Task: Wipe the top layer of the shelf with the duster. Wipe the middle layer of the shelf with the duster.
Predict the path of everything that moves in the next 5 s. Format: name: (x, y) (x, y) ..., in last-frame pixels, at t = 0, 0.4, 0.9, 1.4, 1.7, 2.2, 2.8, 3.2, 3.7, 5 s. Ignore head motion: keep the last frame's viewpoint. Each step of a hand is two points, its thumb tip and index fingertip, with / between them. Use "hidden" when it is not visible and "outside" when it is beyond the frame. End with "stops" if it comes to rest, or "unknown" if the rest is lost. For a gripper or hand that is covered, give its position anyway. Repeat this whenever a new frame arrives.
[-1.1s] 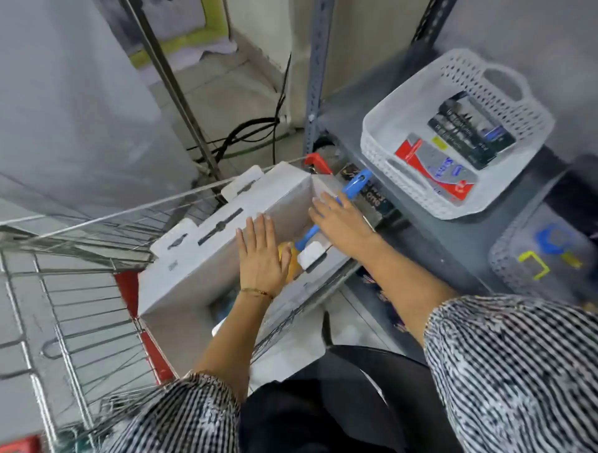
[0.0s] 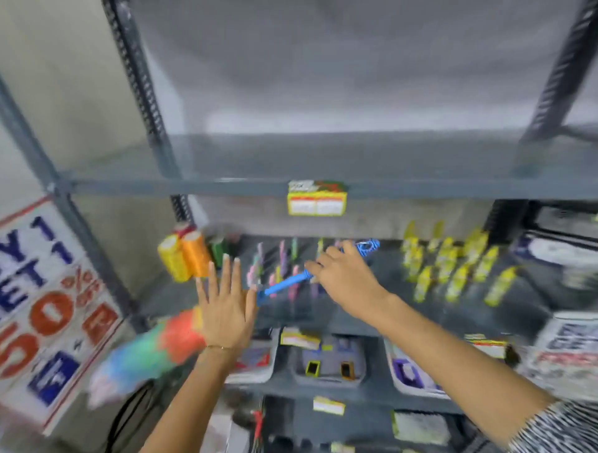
colorful duster with blue handle: (196, 322) (320, 106) outside (566, 114) outside (459, 112) (411, 153) (292, 156) (333, 148) (278, 132)
left hand: (254, 287)/(237, 265) (417, 111)/(400, 69) (492, 146)/(471, 121) (486, 151)/(461, 127) (490, 151)/(466, 127) (387, 135)/(367, 123) (345, 147)/(333, 137) (287, 144)/(275, 137) (300, 150)/(283, 137) (280, 141)/(261, 122)
right hand: (329, 293)/(324, 282) (499, 162)/(504, 140) outside outside outside (576, 151)/(567, 148) (443, 203)/(432, 193) (331, 174)/(330, 169) (401, 179)/(393, 171) (357, 127)/(334, 123)

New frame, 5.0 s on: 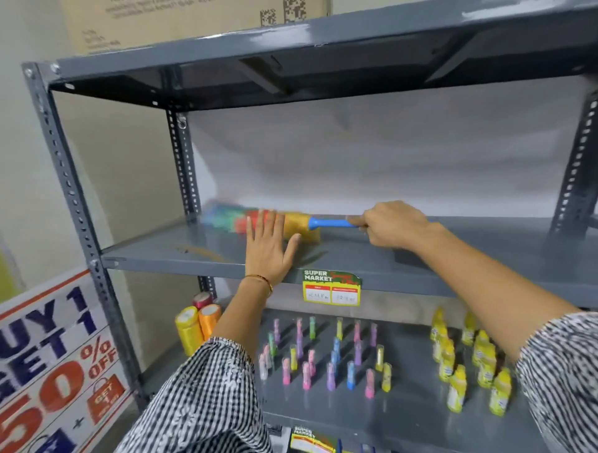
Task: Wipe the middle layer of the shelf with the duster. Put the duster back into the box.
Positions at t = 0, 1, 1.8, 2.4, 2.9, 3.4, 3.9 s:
colorful duster with blue handle: (294, 224) (251, 206) (207, 242) (285, 250) (134, 308) outside outside
left hand: (295, 233)/(280, 214) (270, 236)/(260, 214) (271, 237)/(256, 214) (269, 234)/(251, 215) (201, 288)/(204, 267) (255, 416)/(250, 399) outside
right hand: (369, 223)/(347, 217) (313, 213)/(302, 210) (299, 240)/(275, 235) (348, 278)/(333, 266) (269, 328)/(250, 313) (329, 443)/(297, 422) (220, 441)/(209, 452)

